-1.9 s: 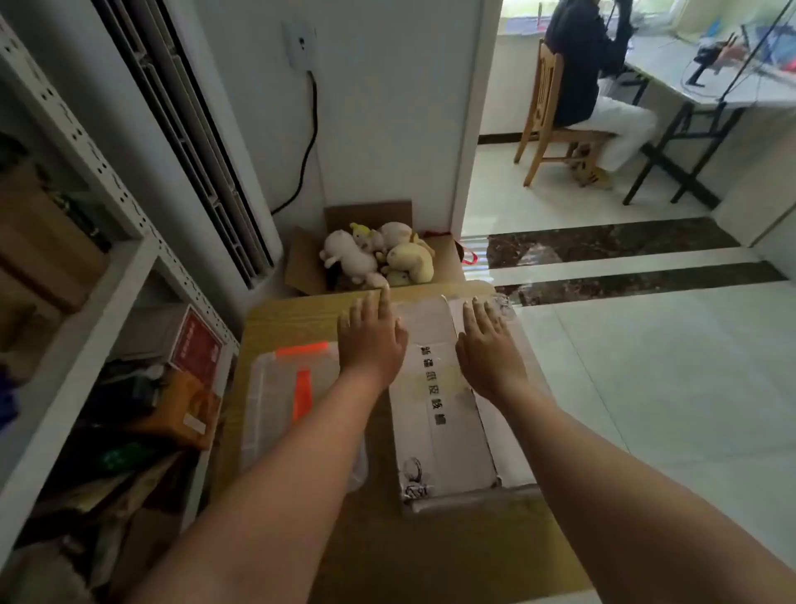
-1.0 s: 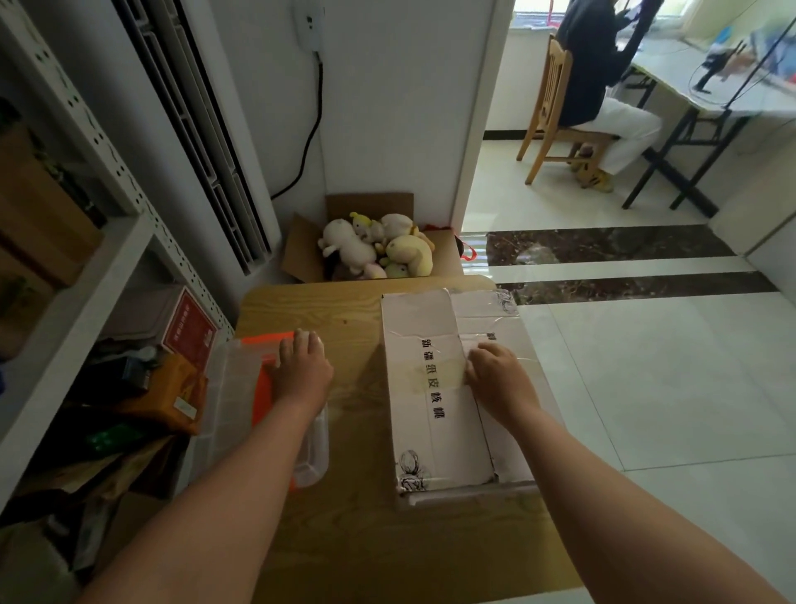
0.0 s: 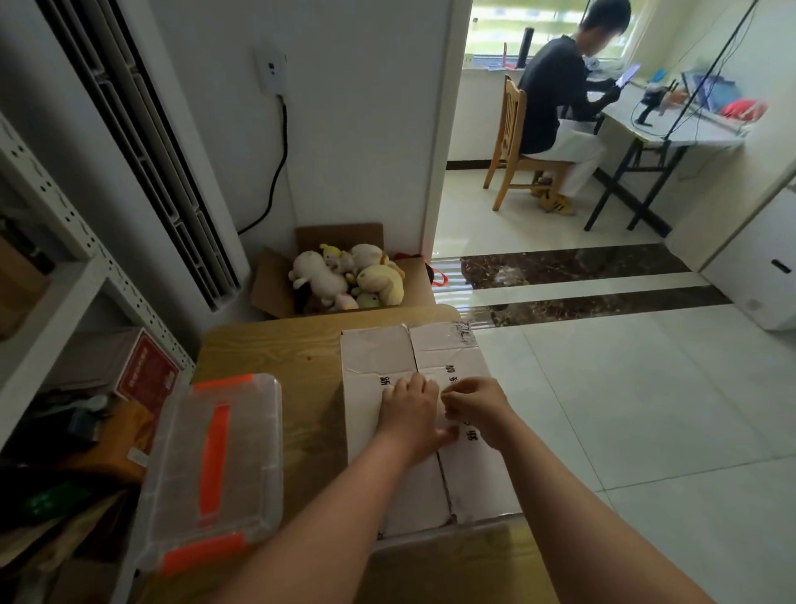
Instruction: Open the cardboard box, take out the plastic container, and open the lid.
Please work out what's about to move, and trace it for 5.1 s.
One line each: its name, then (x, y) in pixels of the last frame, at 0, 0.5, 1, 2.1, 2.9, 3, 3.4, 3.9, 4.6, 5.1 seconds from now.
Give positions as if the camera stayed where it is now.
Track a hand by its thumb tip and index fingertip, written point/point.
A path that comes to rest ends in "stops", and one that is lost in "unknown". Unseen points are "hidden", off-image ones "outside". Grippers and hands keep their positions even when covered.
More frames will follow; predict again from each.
cardboard box of walnuts: (425, 430) (423, 428) (440, 426) (440, 429) (430, 425) (434, 425) (434, 426) (441, 426) (435, 437) (440, 438)
left hand: (456, 420)/(432, 388) (432, 386)/(421, 372) (386, 363)/(376, 368) (465, 412)/(447, 412) (382, 392)/(367, 384) (377, 394)/(364, 387) (383, 402)/(374, 387) (432, 463)/(431, 454) (428, 545)/(407, 517) (401, 419)/(397, 409)
right hand: (448, 402)/(441, 400) (423, 379)/(417, 377) (411, 406)/(390, 426) (479, 413)/(482, 388) (507, 412)/(505, 392) (509, 411)/(508, 391) (484, 404)/(482, 395) (466, 442)/(461, 435) (477, 540)/(467, 513) (426, 447)/(430, 445)

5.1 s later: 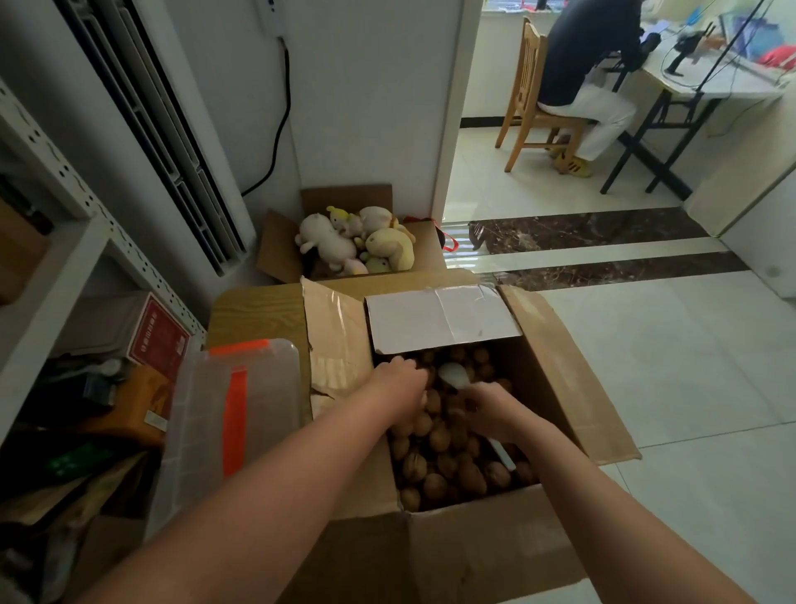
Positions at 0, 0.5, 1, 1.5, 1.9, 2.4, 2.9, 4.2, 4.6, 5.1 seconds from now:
cardboard box of walnuts: (463, 405) (458, 406) (463, 410) (470, 412) (471, 408) (472, 400) (462, 399) (474, 375) stops
clear plastic container with orange latches: (235, 432) (235, 432) (235, 432) (235, 432) (235, 432) (235, 432) (235, 432) (260, 440) (254, 437) (252, 430)
clear lid with orange handle: (235, 422) (235, 422) (235, 422) (235, 422) (235, 422) (235, 422) (235, 422) (251, 427) (241, 429) (238, 426)
left hand: (424, 385)/(419, 376) (403, 307)/(395, 271) (388, 318)/(384, 283) (394, 366)/(361, 323) (395, 368)/(370, 322) (393, 375)/(370, 341) (373, 364)/(371, 361) (221, 340)/(207, 341) (203, 366)/(191, 347) (226, 455)/(193, 420)
right hand: (450, 413)/(453, 411) (425, 311)/(417, 275) (422, 299)/(417, 293) (440, 309)/(436, 293) (438, 305)/(435, 286) (434, 305)/(432, 273) (380, 328)/(375, 313) (255, 332)/(270, 330) (240, 361)/(252, 335) (222, 490)/(223, 418)

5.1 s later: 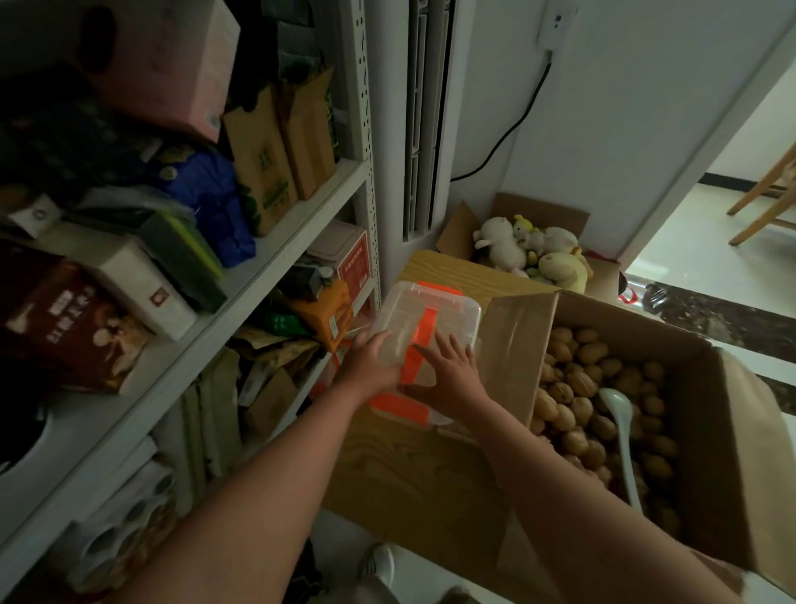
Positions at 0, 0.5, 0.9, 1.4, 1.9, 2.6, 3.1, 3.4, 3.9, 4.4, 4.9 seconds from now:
clear lid with orange handle: (420, 346) (419, 350) (419, 349) (419, 348) (423, 353) (437, 278) (452, 239) (450, 249) (451, 279) (452, 287) (452, 287)
left hand: (406, 362)/(390, 326) (415, 390)/(394, 328) (408, 404)/(396, 328) (392, 340)/(371, 317) (384, 337)/(378, 343) (421, 228)/(425, 210) (408, 218)/(391, 204) (409, 232)/(403, 218) (422, 270)/(415, 254) (452, 247)/(452, 225) (431, 264)/(420, 253)
right hand: (399, 385)/(413, 335) (404, 396)/(414, 341) (405, 405)/(414, 340) (436, 359)/(457, 323) (452, 360)/(475, 341) (498, 277)/(498, 270) (505, 241)/(517, 242) (493, 267)/(491, 263) (482, 292)/(495, 284) (489, 273)/(492, 263) (548, 309)/(547, 295)

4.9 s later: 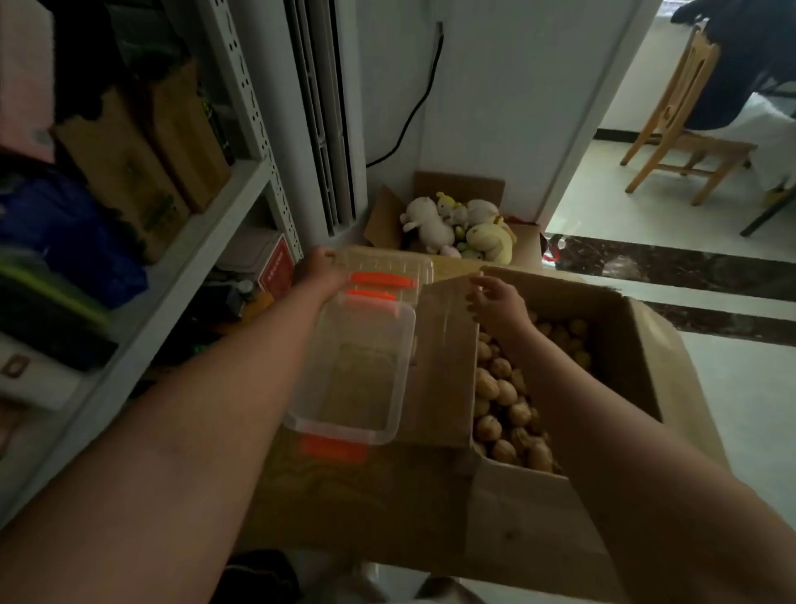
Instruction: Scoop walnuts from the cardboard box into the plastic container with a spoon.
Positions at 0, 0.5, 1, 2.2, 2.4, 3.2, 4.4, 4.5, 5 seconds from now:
clear plastic container with orange latches: (354, 367) (352, 367) (374, 366) (393, 372) (394, 372) (394, 373) (384, 372) (385, 373) (393, 362)
white spoon: (559, 388) (559, 388) (556, 387) (525, 374) (507, 362) (441, 356) (447, 319) (449, 318) (458, 311)
walnut: hidden hidden hidden (509, 336) (495, 325) (420, 325) (381, 346) stops
left hand: (349, 265)/(337, 254) (319, 323)/(303, 319) (338, 325)/(330, 329) (357, 325)/(358, 333) (356, 324)/(357, 331) (356, 322)/(359, 332) (343, 325)/(344, 333) (344, 325)/(344, 333) (358, 313)/(350, 318)
right hand: (472, 292)/(470, 278) (542, 372)/(552, 361) (558, 411)/(563, 409) (530, 381)/(525, 378) (521, 372)/(510, 372) (451, 370)/(443, 365) (457, 349)/(451, 330) (458, 347)/(454, 330) (458, 339)/(450, 334)

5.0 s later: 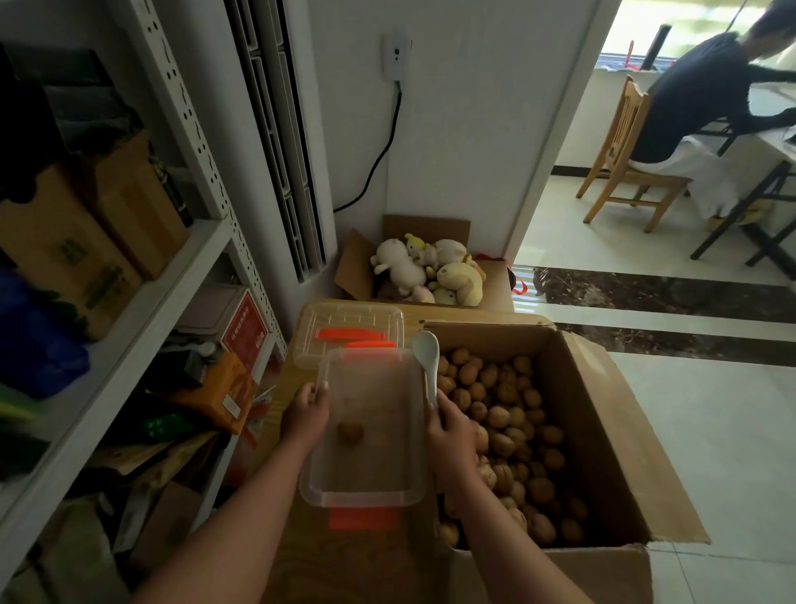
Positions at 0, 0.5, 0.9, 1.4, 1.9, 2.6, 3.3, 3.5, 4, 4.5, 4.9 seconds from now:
white spoon: (429, 370) (454, 371) (474, 393) (459, 398) (432, 383) (462, 410) (466, 390) (447, 382) (465, 386) (490, 428) (484, 456)
walnut: hidden hidden (442, 382) (438, 378) (400, 363) (392, 482) stops
walnut: hidden hidden (441, 365) (441, 365) (441, 365) (441, 365) (437, 373) (412, 364) (359, 475) stops
right hand: (429, 406)/(421, 399) (468, 397)/(473, 382) (484, 416)/(479, 409) (472, 415)/(471, 406) (451, 406)/(449, 392) (475, 430)/(474, 417) (483, 411)/(484, 402) (465, 405)/(465, 394) (482, 400)/(482, 390) (506, 401)/(502, 416) (505, 414)/(497, 422)

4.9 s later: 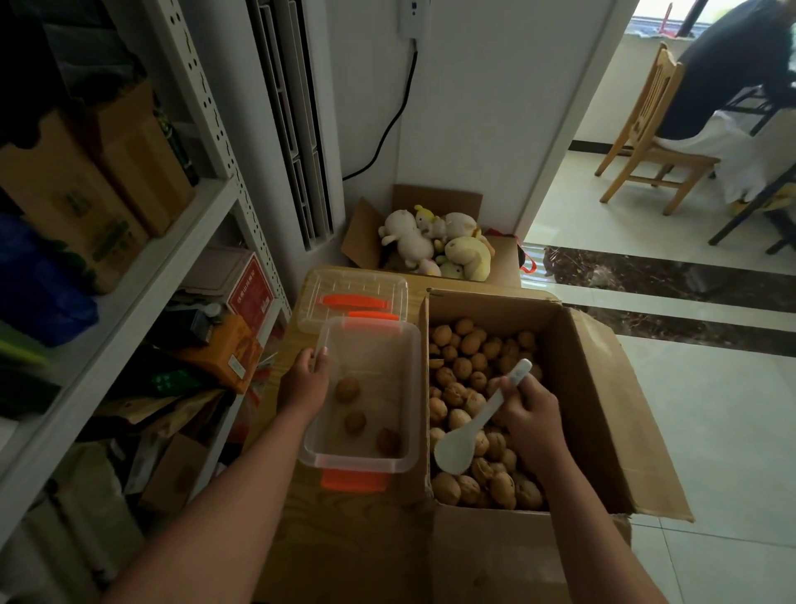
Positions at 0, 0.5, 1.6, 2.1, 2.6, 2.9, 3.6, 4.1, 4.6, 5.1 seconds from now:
white spoon: (479, 421) (462, 435) (446, 351) (507, 365) (477, 389) (487, 403) (468, 351) (490, 336) (466, 346) (477, 331)
walnut: (446, 488) (446, 488) (399, 356) (380, 383) (362, 407) stops
walnut: hidden hidden (459, 422) (459, 422) (459, 422) (454, 424) (421, 358) (355, 370) stops
walnut: hidden hidden hidden hidden hidden hidden (438, 332) (438, 332) (438, 332) (442, 311)
right hand: (502, 381)/(494, 389) (459, 408)/(462, 417) (472, 350)/(463, 348) (525, 353)/(519, 359) (480, 376)/(477, 382) (506, 372)/(503, 383) (506, 333)/(495, 339) (505, 345)/(505, 332) (479, 352)/(473, 345) (508, 340)/(496, 336)

